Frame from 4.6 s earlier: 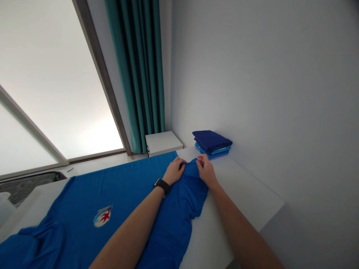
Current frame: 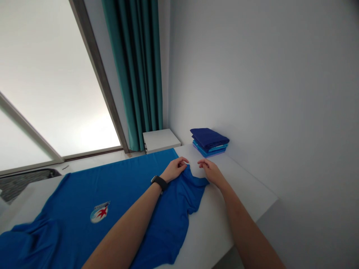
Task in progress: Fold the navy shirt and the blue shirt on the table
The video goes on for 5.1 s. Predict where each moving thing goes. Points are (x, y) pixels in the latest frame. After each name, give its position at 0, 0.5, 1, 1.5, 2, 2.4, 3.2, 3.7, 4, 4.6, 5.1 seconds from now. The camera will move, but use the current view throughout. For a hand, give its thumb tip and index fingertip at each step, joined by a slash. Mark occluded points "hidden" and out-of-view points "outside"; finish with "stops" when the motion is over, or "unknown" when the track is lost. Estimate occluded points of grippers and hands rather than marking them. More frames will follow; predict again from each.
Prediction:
left hand: (187, 166)/(189, 164) (186, 165)/(189, 166) (182, 158)/(184, 159) (162, 163)/(163, 164) (161, 167)/(163, 164) (160, 166)/(163, 165) (163, 165)/(162, 167) (163, 166)/(163, 167) (165, 167)/(166, 165) stops
right hand: (203, 165)/(197, 165) (203, 181)/(203, 181) (199, 172)/(199, 171) (166, 184)/(159, 182) (182, 176)/(177, 176) (174, 161)/(171, 162) (173, 164)/(169, 162) (172, 165)/(169, 163) (172, 163)/(171, 164) (178, 161)/(179, 163) (183, 160)/(181, 161)

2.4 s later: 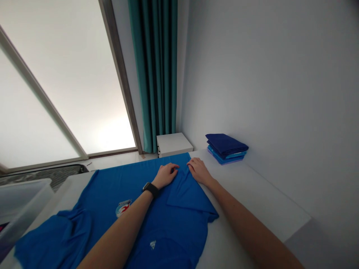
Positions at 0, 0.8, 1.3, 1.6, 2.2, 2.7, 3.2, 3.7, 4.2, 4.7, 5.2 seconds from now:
left hand: (176, 170)/(179, 168) (180, 169)/(178, 170) (179, 169)/(179, 170) (181, 171)/(182, 169) (179, 170)/(181, 166) (179, 170)/(183, 167) (179, 169)/(182, 166) (179, 168)/(182, 167) (178, 162)/(183, 160) (189, 160)/(192, 156) (189, 161)/(191, 155)
right hand: (190, 166)/(186, 166) (189, 169)/(185, 166) (187, 169)/(184, 167) (187, 168)/(186, 169) (193, 166)/(194, 168) (199, 165)/(196, 166) (197, 168)/(195, 168) (201, 167)/(199, 168) stops

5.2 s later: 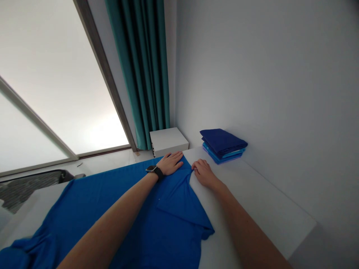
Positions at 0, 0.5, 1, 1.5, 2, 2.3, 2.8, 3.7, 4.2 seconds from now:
left hand: (183, 162)/(185, 155) (180, 159)/(182, 157) (178, 169)/(178, 170) (179, 169)/(178, 171) (180, 172)/(180, 171) (180, 169)/(181, 168) (176, 167)/(179, 168) (175, 166)/(178, 166) (168, 194)/(168, 195)
right hand: (196, 169)/(192, 170) (189, 169)/(193, 170) (190, 169)/(193, 171) (192, 166)/(191, 169) (188, 170)/(188, 171) (189, 169)/(187, 169) (188, 168)/(187, 169) (187, 175)/(187, 174) (188, 174)/(187, 174)

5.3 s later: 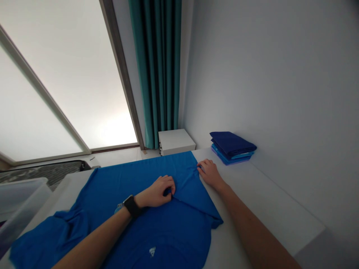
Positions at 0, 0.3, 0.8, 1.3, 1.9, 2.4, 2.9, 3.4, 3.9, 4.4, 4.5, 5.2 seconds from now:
left hand: (171, 195)/(173, 196) (171, 195)/(173, 196) (170, 194)/(173, 195) (177, 194)/(178, 195) (211, 257)/(205, 254) (195, 217)/(191, 218) (180, 198)/(179, 196) (177, 199)/(178, 198) (177, 191)/(176, 192) (176, 192)/(173, 195) stops
right hand: (199, 168)/(197, 167) (200, 169)/(198, 166) (195, 190)/(192, 182) (214, 212)/(209, 199) (223, 214)/(224, 219) (225, 213)/(225, 217) (223, 221)/(221, 219) (223, 220)/(224, 219) (225, 221)/(223, 217) (225, 222)/(222, 221) (225, 223)/(222, 222) (194, 193)/(193, 177)

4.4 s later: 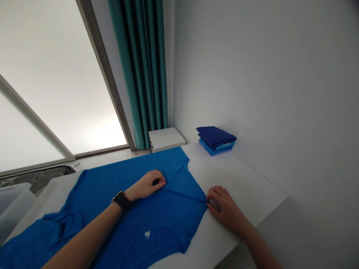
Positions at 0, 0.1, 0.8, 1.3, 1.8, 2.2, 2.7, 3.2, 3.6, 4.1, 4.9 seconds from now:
left hand: (167, 182)/(164, 186) (167, 182)/(164, 185) (166, 184)/(164, 185) (166, 181)/(165, 183) (172, 158)/(175, 159) (177, 159)/(176, 160) (175, 158)/(177, 158) (186, 167)/(187, 159) (189, 177)/(186, 164) stops
right hand: (210, 203)/(208, 202) (210, 203)/(207, 203) (183, 182)/(182, 169) (178, 184)/(182, 170) (179, 184)/(181, 170) unknown

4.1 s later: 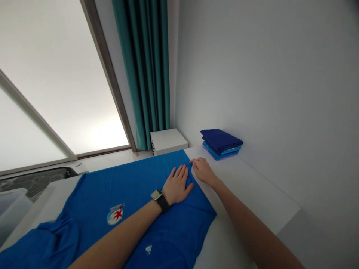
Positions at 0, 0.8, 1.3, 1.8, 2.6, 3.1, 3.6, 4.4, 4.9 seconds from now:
left hand: (194, 184)/(190, 169) (192, 183)/(190, 169) (186, 180)/(186, 168) (194, 187)/(193, 172) (192, 186)/(190, 172) (184, 187)/(183, 172) (194, 183)/(193, 170) (186, 176)/(185, 164) (180, 181)/(180, 168)
right hand: (194, 165)/(190, 163) (190, 167)/(186, 161) (189, 186)/(187, 173) (198, 183)/(195, 173) (202, 198)/(200, 183) (201, 206)/(193, 189) (200, 211)/(195, 192) stops

